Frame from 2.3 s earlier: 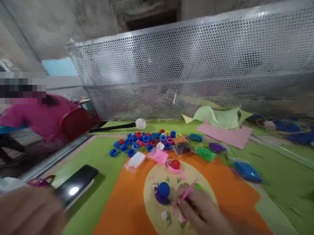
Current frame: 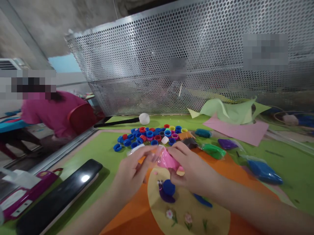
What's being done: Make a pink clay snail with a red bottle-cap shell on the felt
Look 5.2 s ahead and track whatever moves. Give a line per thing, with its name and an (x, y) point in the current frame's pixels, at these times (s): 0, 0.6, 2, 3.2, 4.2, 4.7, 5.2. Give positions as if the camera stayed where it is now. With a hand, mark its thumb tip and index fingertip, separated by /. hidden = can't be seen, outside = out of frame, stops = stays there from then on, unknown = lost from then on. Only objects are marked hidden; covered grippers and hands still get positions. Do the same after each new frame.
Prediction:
bag of pink clay: (167, 160) (167, 164) (169, 173) (168, 172) (172, 155) (167, 161) (168, 165)
left hand: (151, 154)/(156, 153) (156, 160)/(152, 165) (152, 167)/(160, 167) (150, 164)/(155, 170) (151, 166)/(146, 167) (149, 162)/(150, 163) (150, 163)/(149, 165)
right hand: (174, 168)/(167, 162) (176, 171)/(165, 165) (178, 182)/(171, 180) (176, 179)/(165, 178) (173, 159)/(169, 149) (171, 165)/(163, 155) (171, 171)/(164, 162)

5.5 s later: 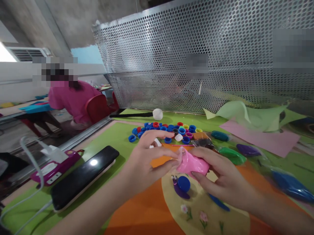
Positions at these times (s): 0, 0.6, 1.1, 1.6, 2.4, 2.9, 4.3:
bag of pink clay: (192, 163) (190, 159) (188, 163) (189, 162) (191, 154) (192, 152) (193, 149)
left hand: (174, 158)/(180, 160) (172, 154)/(181, 156) (173, 160)/(178, 166) (176, 158)/(177, 163) (163, 150)/(178, 151) (172, 163)/(174, 153) (189, 204)/(198, 180)
right hand: (193, 169)/(185, 160) (193, 163)/(184, 152) (190, 169)/(181, 162) (193, 169)/(181, 157) (196, 161)/(189, 147) (193, 157)/(188, 147) (193, 153)/(191, 144)

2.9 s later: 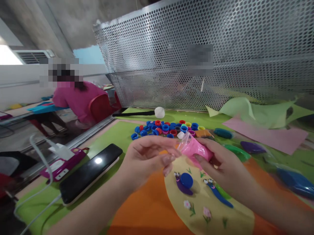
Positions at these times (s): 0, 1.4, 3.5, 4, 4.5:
left hand: (174, 158)/(176, 148) (191, 200)/(201, 176) (182, 195)/(193, 193) (186, 213)/(199, 210) (181, 185)/(177, 188)
right hand: (195, 153)/(190, 143) (195, 150)/(193, 141) (199, 149)/(194, 140) (199, 150)/(195, 142) (198, 151)/(195, 138)

